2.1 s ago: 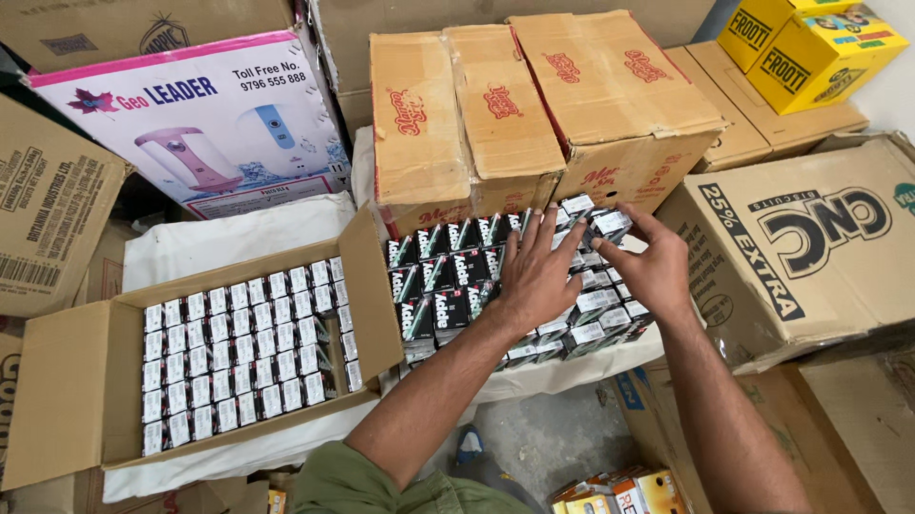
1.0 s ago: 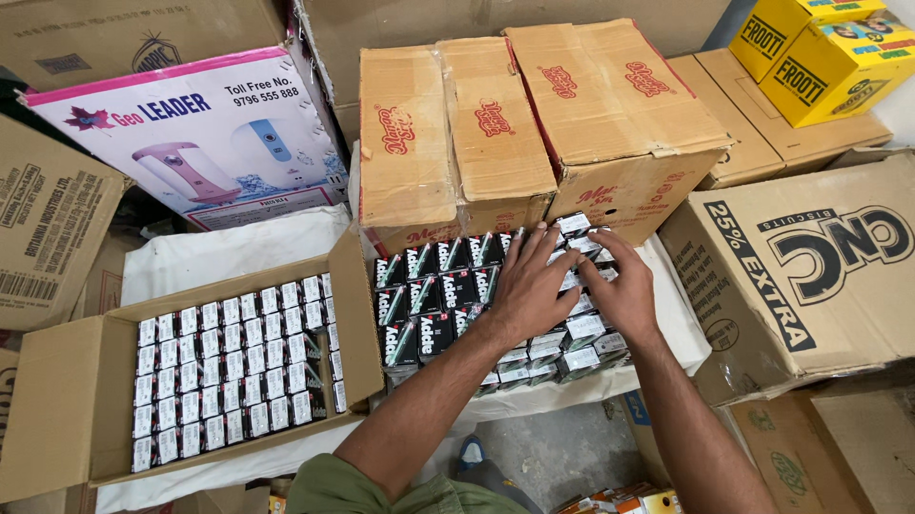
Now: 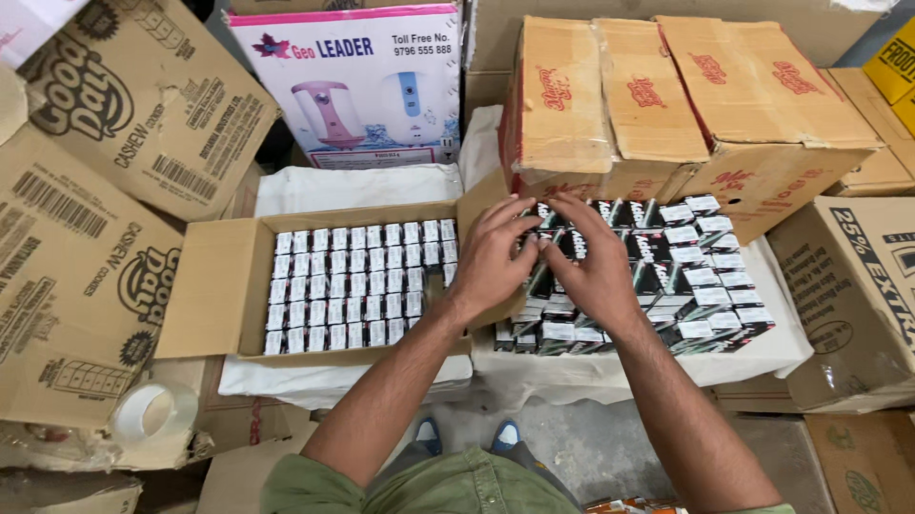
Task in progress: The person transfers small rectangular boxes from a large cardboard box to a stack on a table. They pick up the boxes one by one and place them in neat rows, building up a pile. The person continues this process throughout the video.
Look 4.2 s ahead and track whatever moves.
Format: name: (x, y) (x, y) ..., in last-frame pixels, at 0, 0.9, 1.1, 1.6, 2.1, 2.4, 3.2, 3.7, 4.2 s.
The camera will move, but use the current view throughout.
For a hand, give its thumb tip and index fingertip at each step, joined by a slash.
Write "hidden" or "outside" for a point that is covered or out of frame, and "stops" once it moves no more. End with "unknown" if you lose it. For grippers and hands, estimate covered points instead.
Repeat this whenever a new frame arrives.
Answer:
left hand: (537, 242)/(544, 221) (417, 301)/(418, 279) (417, 302)/(420, 279) (421, 304)/(423, 280) (422, 303)/(418, 266) (421, 304)/(417, 264) (421, 304)/(415, 262) (420, 304)/(413, 263) (417, 293)/(410, 259)
right hand: (549, 240)/(553, 202) (441, 288)/(438, 263) (445, 289)/(439, 267) (437, 294)/(438, 273) (429, 275)/(427, 260) (430, 268)/(429, 258) (428, 260)/(427, 250) (429, 266)/(424, 252) (431, 271)/(420, 243)

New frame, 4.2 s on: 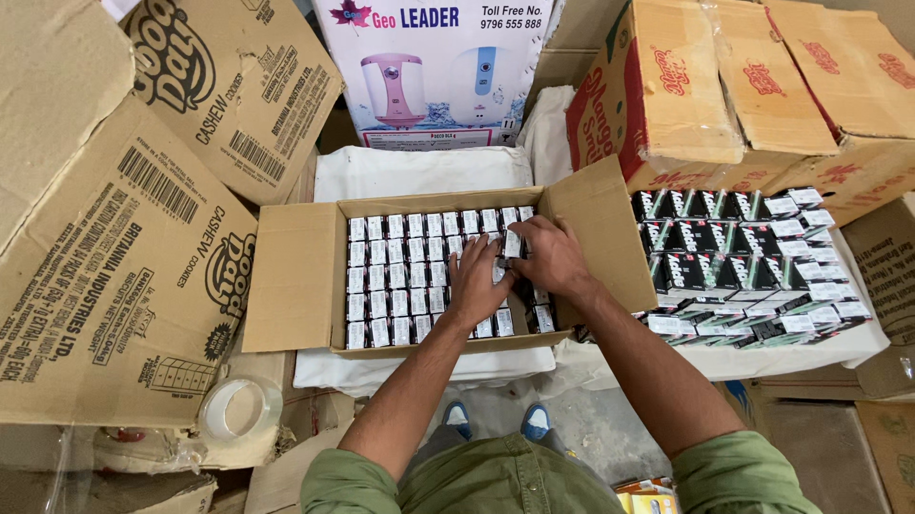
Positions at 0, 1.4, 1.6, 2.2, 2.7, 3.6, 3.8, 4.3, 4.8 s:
small black Appy drink carton: (512, 246) (899, 257) (897, 249) (846, 240) (849, 239) (848, 240) (851, 240) hidden hidden
left hand: (511, 281)/(500, 245) outside/(877, 251) (911, 237)/(863, 237) (893, 223)/(832, 207) (898, 276)/(874, 225) (901, 287)/(847, 235) (899, 288)/(847, 236) (894, 286)/(846, 238) (886, 284)/(844, 240)
right hand: (522, 258)/(510, 229) (889, 273)/outside (886, 261)/outside (827, 249)/(851, 238) (840, 253)/(855, 230) outside/(861, 184) outside/(865, 186) (900, 192)/(843, 185) (838, 211)/(828, 192)

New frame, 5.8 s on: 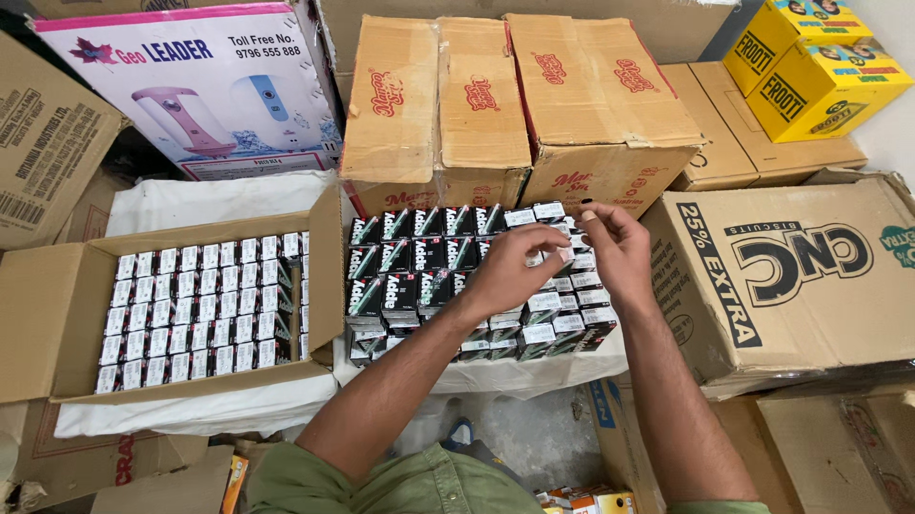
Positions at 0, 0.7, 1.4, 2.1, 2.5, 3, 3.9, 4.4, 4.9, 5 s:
small black Appy drink carton: (290, 244) (283, 244) (277, 244) (278, 248) (266, 240) (286, 250) (563, 303) (569, 277) stops
left hand: (563, 260)/(573, 247) (266, 265)/(277, 258) (251, 281)/(267, 266) (218, 231)/(273, 250) (225, 243)/(263, 247) (264, 256)/(281, 232) (494, 300)/(524, 289) (541, 297)/(554, 277) (561, 329)/(561, 290) (560, 330)/(560, 287)
right hand: (588, 213)/(581, 205) (296, 266)/(287, 254) (274, 265)/(278, 242) (298, 253)/(295, 235) (270, 255)/(271, 223) (295, 273)/(290, 236) (527, 321)/(571, 276) (550, 280)/(593, 246) (565, 298)/(583, 267) (565, 293)/(584, 266)

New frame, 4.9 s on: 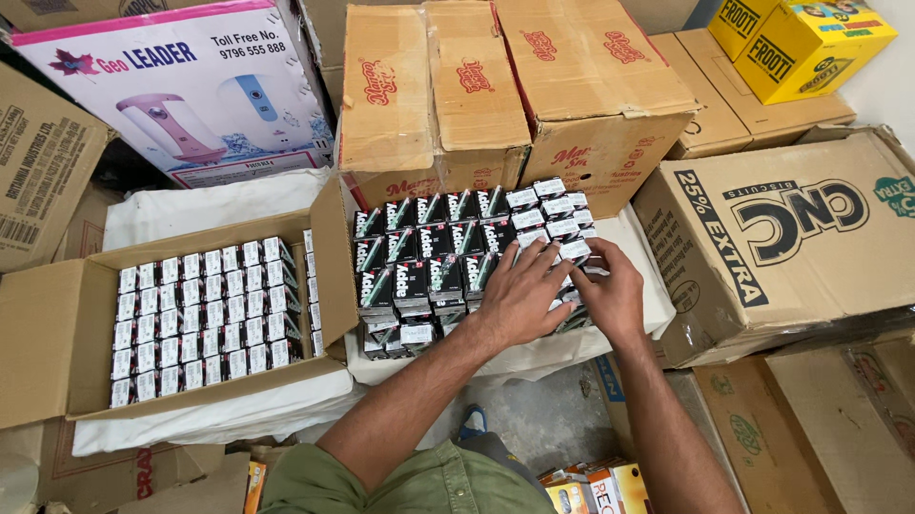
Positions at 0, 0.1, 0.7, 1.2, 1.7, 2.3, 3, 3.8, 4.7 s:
small black Appy drink carton: (319, 343) (319, 343) (319, 343) (319, 343) (319, 343) (308, 337) (296, 330) (323, 254) (602, 266)
left hand: (571, 304)/(568, 265) (571, 305)/(566, 263) (547, 277)/(553, 250) (418, 274)/(427, 250) (263, 305)/(272, 285) (306, 345)/(301, 310) (286, 338)/(280, 300) (292, 248)/(288, 233) (597, 270)/(596, 230)
right hand: (572, 273)/(587, 241) (571, 268)/(588, 241) (584, 258)/(591, 232) (431, 270)/(419, 242) (259, 322)/(251, 292) (298, 324)/(281, 298) (301, 334)/(271, 306) (314, 290)/(325, 227) (585, 294)/(614, 247)

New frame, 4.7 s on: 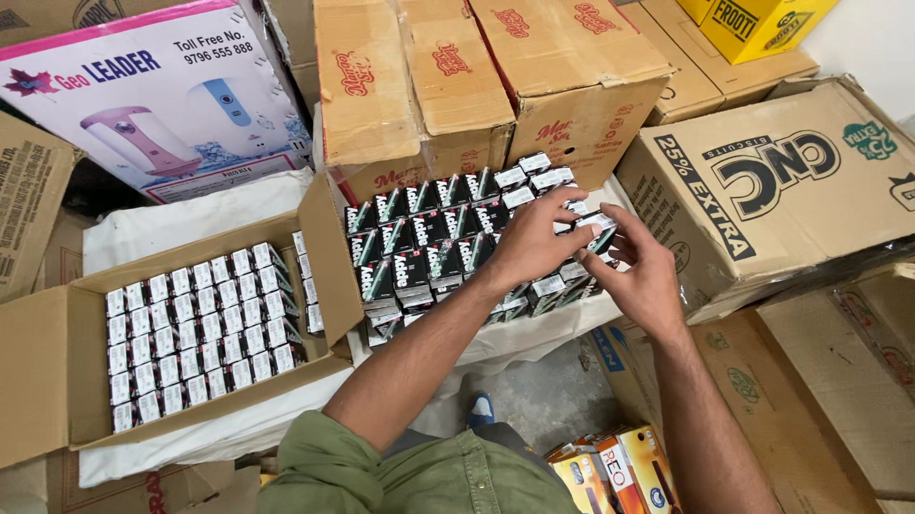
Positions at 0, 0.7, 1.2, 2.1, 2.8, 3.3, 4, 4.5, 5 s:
small black Appy drink carton: (596, 231) (578, 239) (575, 236) stops
small black Appy drink carton: (315, 318) (315, 318) (315, 318) (315, 318) (315, 318) (315, 318) (285, 312) (258, 306) (331, 278)
left hand: (593, 234)/(587, 195) (568, 210)/(571, 208) (564, 253)/(565, 226) (550, 244)/(558, 224) (370, 260)/(382, 236) (256, 308)/(262, 286) (278, 329)/(284, 320) (241, 320)/(237, 319) (309, 285)/(316, 280)
right hand: (583, 260)/(606, 210) (566, 258)/(586, 221) (566, 258)/(581, 223) (590, 243)/(588, 210) (413, 252)/(396, 230) (268, 315)/(265, 310) (298, 318)/(292, 299) (252, 340)/(249, 294) (340, 307)/(340, 255)

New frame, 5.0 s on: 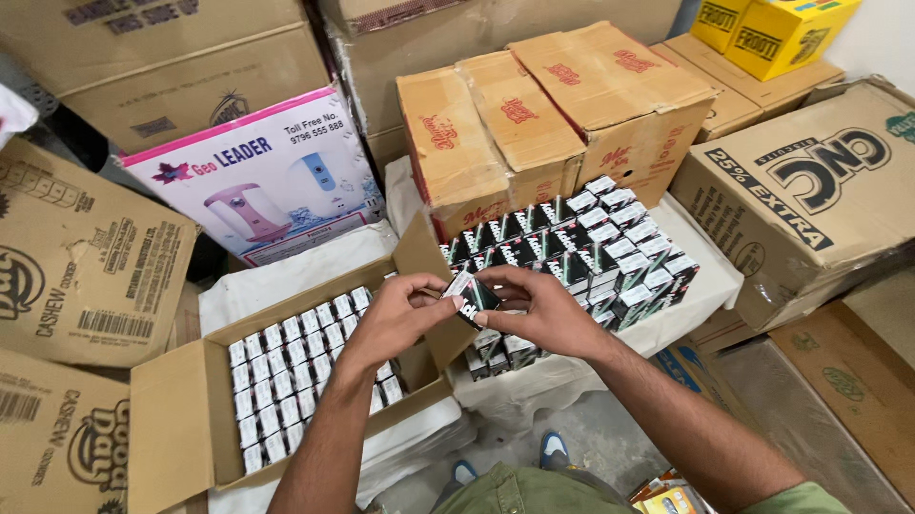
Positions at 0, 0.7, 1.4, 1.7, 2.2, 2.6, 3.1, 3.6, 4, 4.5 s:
small black Appy drink carton: (469, 297) (647, 234) (627, 177) stops
left hand: (461, 302)/(458, 299) (655, 238)/(637, 231) (635, 206)/(622, 177) (628, 218)/(617, 189) (627, 212)/(618, 187) (608, 221)/(605, 192) (532, 264)/(534, 232) (377, 322)/(381, 302) (387, 345)/(385, 332) (398, 350)/(388, 328)
right hand: (484, 320)/(476, 276) (662, 248)/(658, 213) (632, 187)/(641, 160) (620, 194)/(627, 168) (634, 189)/(636, 168) (647, 189)/(644, 169) (539, 260)/(529, 238) (404, 341)/(390, 317) (393, 341)/(387, 331) (388, 327)/(387, 315)

